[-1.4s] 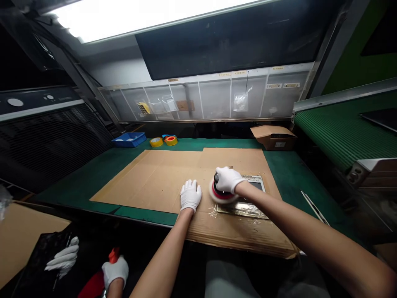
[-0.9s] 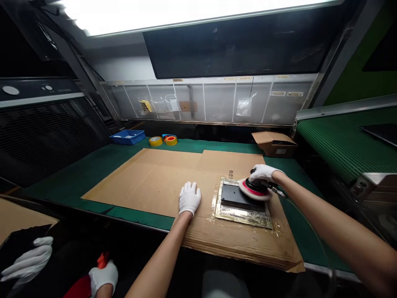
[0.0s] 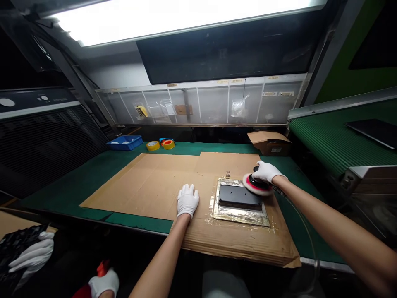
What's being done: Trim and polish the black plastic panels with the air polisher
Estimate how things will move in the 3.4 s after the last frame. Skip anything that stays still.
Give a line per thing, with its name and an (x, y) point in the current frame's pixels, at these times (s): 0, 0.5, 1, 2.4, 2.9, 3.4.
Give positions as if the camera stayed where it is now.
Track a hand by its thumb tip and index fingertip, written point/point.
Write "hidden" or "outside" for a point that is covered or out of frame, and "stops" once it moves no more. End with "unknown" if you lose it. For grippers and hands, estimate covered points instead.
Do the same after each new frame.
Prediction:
air polisher with red and white pad: (257, 183) (267, 181) stops
black plastic panel: (239, 196) (236, 197) (240, 223) (157, 185) stops
black plastic panel: (375, 132) (375, 132) (375, 132) (375, 132) (293, 150) (237, 161)
right hand: (255, 177)/(257, 167) (239, 204)/(232, 180) (250, 200)/(241, 198) (304, 211)/(298, 207) unknown

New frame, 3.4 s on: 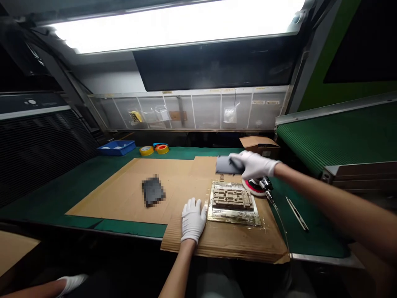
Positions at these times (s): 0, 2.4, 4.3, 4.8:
air polisher with red and white pad: (257, 185) (226, 199) (225, 199) (231, 204)
black plastic panel: (230, 165) (235, 202) stops
left hand: (203, 208)/(199, 202) (207, 215)/(200, 206) (204, 216)/(201, 207) (198, 210)/(197, 202)
right hand: (246, 177)/(234, 160) (224, 187)/(226, 187) (218, 187)/(222, 188) (226, 193)/(229, 188)

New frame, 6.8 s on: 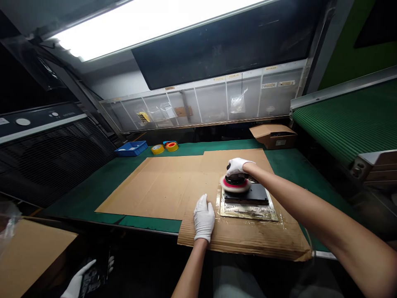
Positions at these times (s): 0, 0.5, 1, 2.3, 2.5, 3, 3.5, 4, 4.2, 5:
air polisher with red and white pad: (235, 182) (257, 190) (256, 185) (247, 190) (243, 188) (241, 187) (240, 194) (231, 203) (235, 195) (238, 192)
right hand: (230, 177)/(231, 172) (256, 179)/(257, 174) (256, 182)/(257, 176) (243, 182)/(243, 176) (239, 180)/(239, 174) (237, 180)/(238, 173) (239, 188)/(240, 183) (232, 192)/(231, 188) (235, 189)/(235, 185) (240, 185)/(241, 183)

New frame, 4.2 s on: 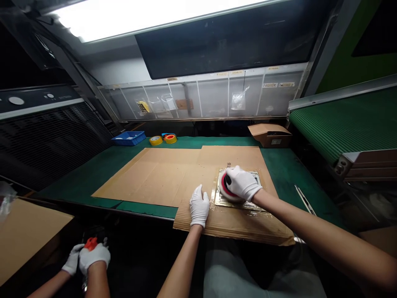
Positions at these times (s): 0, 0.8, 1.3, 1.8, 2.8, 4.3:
air polisher with red and white pad: (228, 186) (233, 185) (227, 187) (241, 194) (236, 186) (238, 182)
right hand: (229, 181)/(229, 177) (234, 178)/(235, 176) (226, 180)/(227, 177) (242, 188)/(240, 180) (236, 179)/(237, 175) (232, 175)/(234, 169)

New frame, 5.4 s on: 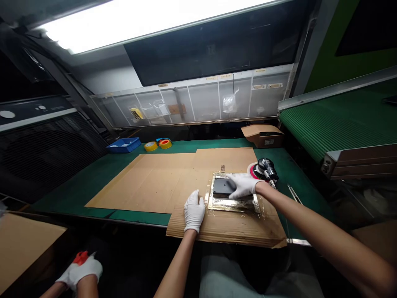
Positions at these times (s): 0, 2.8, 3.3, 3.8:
black plastic panel: (228, 187) (148, 181) stops
black plastic panel: hidden outside (337, 172) (234, 243)
right hand: (235, 191)/(230, 173) outside unknown

